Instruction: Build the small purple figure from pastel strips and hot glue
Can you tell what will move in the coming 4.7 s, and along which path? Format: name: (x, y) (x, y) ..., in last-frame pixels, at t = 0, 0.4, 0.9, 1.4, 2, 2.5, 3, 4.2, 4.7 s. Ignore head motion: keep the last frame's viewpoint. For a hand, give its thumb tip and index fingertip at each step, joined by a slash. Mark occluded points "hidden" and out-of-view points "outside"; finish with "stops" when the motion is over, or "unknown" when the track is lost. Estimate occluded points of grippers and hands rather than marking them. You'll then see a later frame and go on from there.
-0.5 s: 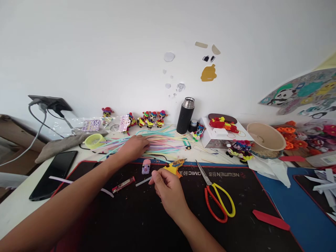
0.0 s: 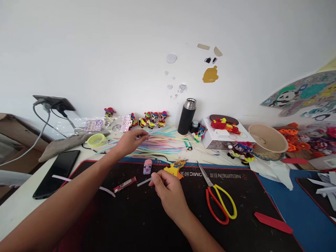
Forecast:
purple pipe cleaner: hidden (118, 112) (120, 144) (129, 181) (126, 185) (125, 158) (130, 156) hidden hidden
left hand: (148, 136)/(148, 137) (122, 108)/(121, 108) (146, 141)/(144, 145) (164, 161)/(161, 167) (163, 169)/(156, 178) (143, 163)/(143, 167) (137, 156)/(140, 157) (130, 132)/(131, 136) (137, 137)/(139, 133)
right hand: (152, 172)/(150, 187) (152, 172)/(150, 187) (161, 164)/(158, 175) (167, 160)/(164, 164) (170, 159)/(170, 167) (169, 159)/(166, 164) (167, 161)/(164, 164) (165, 161)/(163, 166) (163, 163)/(160, 168)

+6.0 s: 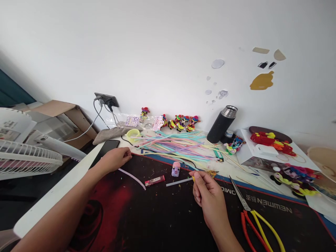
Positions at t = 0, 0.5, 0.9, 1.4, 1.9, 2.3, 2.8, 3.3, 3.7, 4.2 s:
left hand: (131, 156)/(128, 158) (146, 162)/(144, 162) (150, 165)/(153, 164) (151, 167)/(153, 164) (152, 168)/(156, 165) (149, 164)/(150, 161) (149, 165)/(151, 162) (153, 168)/(154, 166) (152, 166)/(151, 165) (141, 161)/(140, 160)
right hand: (195, 171)/(190, 175) (193, 172)/(187, 176) (190, 175)/(184, 178) (184, 180)/(178, 182) (180, 184)/(174, 187) (179, 185)/(173, 186) (191, 178)/(185, 184) (200, 173)/(194, 186) (198, 173)/(192, 186) (196, 174)/(190, 186)

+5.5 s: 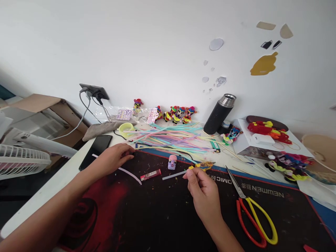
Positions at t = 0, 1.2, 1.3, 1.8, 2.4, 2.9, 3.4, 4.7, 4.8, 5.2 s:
pink pipe cleaner: hidden hidden hidden hidden hidden hidden hidden (177, 130) (178, 135) (173, 151)
left hand: (133, 155)/(134, 154) (131, 153)/(131, 154) (132, 152)/(132, 153) (137, 150)/(136, 152) (142, 149)/(141, 151) (162, 141)/(163, 140) (168, 137)/(169, 138) (170, 134)/(165, 137) (173, 137)/(168, 141) (174, 152)/(170, 154)
right hand: (189, 170)/(183, 179) (184, 172)/(179, 183) (184, 172)/(179, 183) (192, 169)/(185, 179) (193, 169)/(186, 177) (191, 169)/(185, 178) (189, 169)/(184, 180) (186, 169)/(182, 180) (191, 165)/(186, 175) (213, 157)/(202, 159)

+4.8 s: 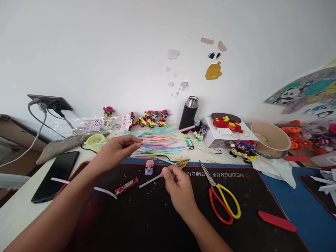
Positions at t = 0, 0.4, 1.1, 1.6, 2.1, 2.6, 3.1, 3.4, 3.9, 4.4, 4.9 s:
small purple figure with pink top: (149, 167) (149, 167) (149, 167) (150, 167) (154, 159) (156, 161) stops
pink pipe cleaner: (150, 140) (145, 157) (160, 216) (163, 216) (171, 213) (171, 212) (169, 211) stops
left hand: (143, 143)/(140, 147) (145, 158)/(144, 160) (147, 171)/(150, 157) (148, 172)/(151, 165) (154, 166)/(156, 153) (156, 167)/(158, 153) (156, 168)/(160, 155) stops
right hand: (163, 167)/(161, 178) (181, 156)/(174, 159) (169, 163)/(166, 178) (164, 166)/(164, 181) (164, 166)/(165, 185) (165, 167)/(164, 187) (165, 168)/(162, 187) (165, 168)/(162, 187) (163, 168)/(161, 188) stops

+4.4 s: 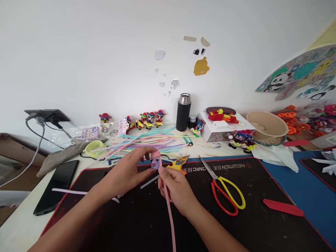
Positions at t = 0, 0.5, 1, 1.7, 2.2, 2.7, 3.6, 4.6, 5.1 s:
small purple figure with pink top: (156, 160) (156, 160) (156, 160) (156, 161) (156, 161) (156, 161) (155, 160) (149, 165) (149, 165)
left hand: (155, 166)/(158, 152) (155, 166)/(158, 154) (156, 167)/(158, 153) (155, 167)/(158, 153) (154, 168)/(157, 154) (154, 168)/(157, 154) (154, 166)/(157, 153) (145, 171)/(150, 162) (145, 173)/(152, 161)

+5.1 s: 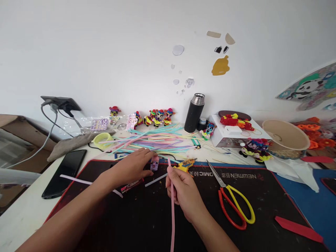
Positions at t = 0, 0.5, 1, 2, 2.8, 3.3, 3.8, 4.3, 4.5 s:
pink pipe cleaner: (173, 206) (172, 207) (172, 206) (171, 207) (183, 201) (160, 167) (158, 179) (164, 178) (165, 179)
mint green pipe cleaner: hidden hidden hidden hidden hidden (92, 93) (108, 157) (118, 176) (116, 166)
left hand: (150, 171)/(158, 159) (150, 170)/(158, 155) (155, 169)/(159, 159) (158, 156)/(161, 155) (165, 135)/(162, 138) (92, 86)/(82, 85) (99, 115)/(99, 123) (104, 133)/(110, 138) (103, 133)/(108, 140)
right hand: (168, 165)/(168, 185) (168, 165)/(168, 186) (167, 165)/(167, 186) (167, 165)/(166, 186) (202, 149)/(193, 165) (205, 129)/(196, 139) (187, 142)/(182, 145) (168, 162)/(165, 164) (167, 182)/(160, 176)

